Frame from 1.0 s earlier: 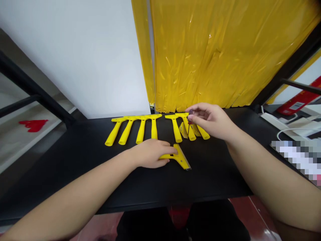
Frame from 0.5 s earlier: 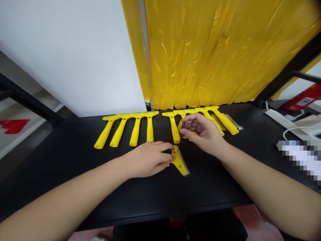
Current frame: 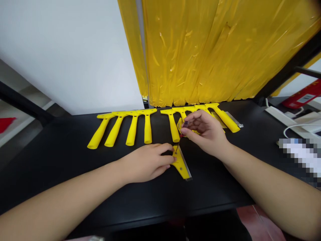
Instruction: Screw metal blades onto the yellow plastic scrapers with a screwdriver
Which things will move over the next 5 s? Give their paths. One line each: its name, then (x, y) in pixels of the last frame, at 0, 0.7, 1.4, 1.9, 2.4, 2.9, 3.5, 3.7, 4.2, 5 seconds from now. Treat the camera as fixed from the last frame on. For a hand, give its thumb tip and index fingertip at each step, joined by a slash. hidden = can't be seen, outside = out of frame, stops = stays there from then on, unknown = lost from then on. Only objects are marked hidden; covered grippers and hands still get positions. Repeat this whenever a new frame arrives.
small screwdriver: (182, 133) (183, 138) (183, 139) (185, 137) (186, 139) (183, 139) (186, 138) (183, 139) stops
left hand: (169, 166)/(175, 164) (169, 166)/(167, 166) (171, 166)/(166, 166) (171, 167)/(167, 166) (171, 168)/(165, 166) (170, 167)/(176, 165) stops
right hand: (182, 132)/(186, 124) (182, 140)/(188, 137) (184, 135)/(188, 132) (189, 125)/(190, 124) (189, 123)/(184, 130) (189, 124)/(187, 129) (190, 121)/(185, 134) (189, 126)/(185, 126) (187, 126)/(186, 131) (188, 128)/(184, 130)

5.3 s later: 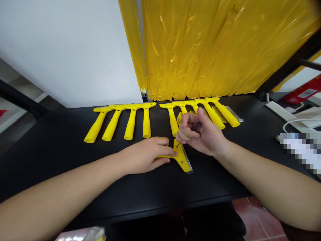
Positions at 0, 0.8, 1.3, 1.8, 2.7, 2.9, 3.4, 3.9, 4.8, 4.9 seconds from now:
small screwdriver: (190, 132) (191, 147) (190, 148) (194, 151) (194, 149) (193, 149) (191, 150) (195, 150) (196, 148) (191, 147)
metal blade with yellow clamp plate: (187, 158) (190, 167) (190, 167) (188, 161) (186, 158) (186, 158) (188, 161) (190, 171) (190, 167) (190, 167)
right hand: (199, 104)/(186, 127) (193, 133)/(191, 146) (193, 152)/(196, 150) (203, 141)/(188, 141) (190, 161)/(195, 152) (190, 158)/(200, 149) (191, 157)/(198, 152) (197, 145)/(191, 147) (195, 134)/(190, 156) (197, 141)/(188, 146)

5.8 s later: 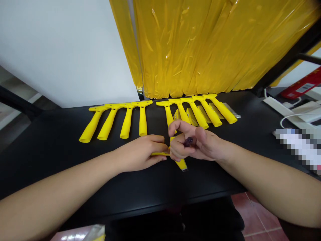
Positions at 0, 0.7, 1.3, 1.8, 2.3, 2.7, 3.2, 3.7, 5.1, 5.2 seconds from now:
small screwdriver: (189, 143) (182, 147) (187, 145) (182, 144) (181, 145) (180, 146) (187, 122) (179, 128) stops
right hand: (193, 128)/(174, 141) (184, 129)/(186, 151) (192, 129)/(179, 143) (185, 134)/(184, 142) (184, 133)/(184, 145) (183, 131)/(184, 144) (198, 96)/(191, 112) (184, 115)/(186, 122) (184, 116)/(182, 123) (186, 112)/(181, 130)

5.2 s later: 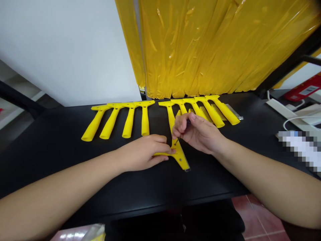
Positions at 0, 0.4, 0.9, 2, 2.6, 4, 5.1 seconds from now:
yellow plastic scraper: (168, 154) (168, 154) (168, 154) (168, 154) (168, 154) (171, 140) (168, 142)
small screwdriver: (183, 129) (183, 128) (186, 128) (182, 127) (191, 120) (188, 126) (188, 126)
metal blade with yellow clamp plate: (187, 164) (187, 164) (187, 164) (186, 164) (187, 164) (182, 158) (182, 158)
left hand: (168, 159)/(176, 156) (168, 158)/(176, 156) (168, 158)/(176, 156) (168, 158)/(176, 156) (168, 158)/(176, 156) (168, 148)/(173, 147) (164, 148)/(171, 148)
right hand: (190, 113)/(184, 131) (190, 110)/(184, 127) (190, 112)/(183, 129) (189, 115)/(187, 120) (202, 100)/(193, 110) (175, 133)/(177, 124) (175, 129)/(178, 129)

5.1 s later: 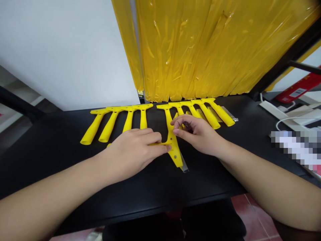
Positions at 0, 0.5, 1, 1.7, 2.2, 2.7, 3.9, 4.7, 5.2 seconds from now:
yellow plastic scraper: (166, 144) (145, 149) (158, 137) (158, 141) (149, 146) (149, 157) (138, 139) (181, 124) (200, 113)
small screwdriver: (185, 128) (180, 143) (184, 135) (181, 140) (180, 145) (180, 158) (183, 140) (197, 116) (208, 112)
left hand: (162, 149)/(169, 149) (142, 150)/(150, 151) (155, 142)/(161, 137) (156, 146)/(161, 143) (156, 149)/(160, 146) (157, 161)/(157, 160) (150, 140)/(152, 133) (185, 119)/(181, 113) (176, 173)/(187, 166)
right hand: (172, 130)/(175, 131) (170, 151)/(171, 151) (169, 148)/(169, 133) (171, 144)/(170, 146) (172, 146)/(169, 147) (174, 158)/(173, 162) (176, 149)/(178, 149) (180, 124)/(188, 122) (201, 104)/(206, 110)

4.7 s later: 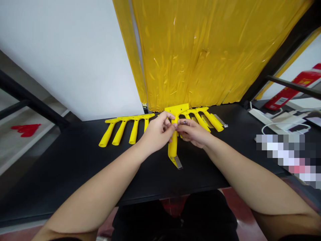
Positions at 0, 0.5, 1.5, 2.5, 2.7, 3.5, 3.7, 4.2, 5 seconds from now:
yellow plastic scraper: (174, 131) (189, 122) (188, 123) (187, 123) (187, 123) (155, 131) (154, 129) (156, 128) (157, 129)
small screwdriver: (186, 124) (195, 121) (194, 122) (193, 123) (193, 123) (175, 136) stops
metal blade with yellow clamp plate: (176, 161) (175, 157) (162, 136) (163, 132) stops
left hand: (176, 127)/(174, 122) (172, 169)/(181, 163) (156, 137)/(164, 141) (157, 131)/(163, 134) (158, 132)/(163, 133) (158, 132)/(155, 123) (157, 131)/(155, 124) (160, 129)/(159, 125) (160, 130)/(159, 128)
right hand: (173, 131)/(180, 128) (189, 115)/(194, 119) (187, 117)/(192, 118) (186, 118)/(190, 120) (185, 118)/(190, 119) (169, 142)/(166, 135) stops

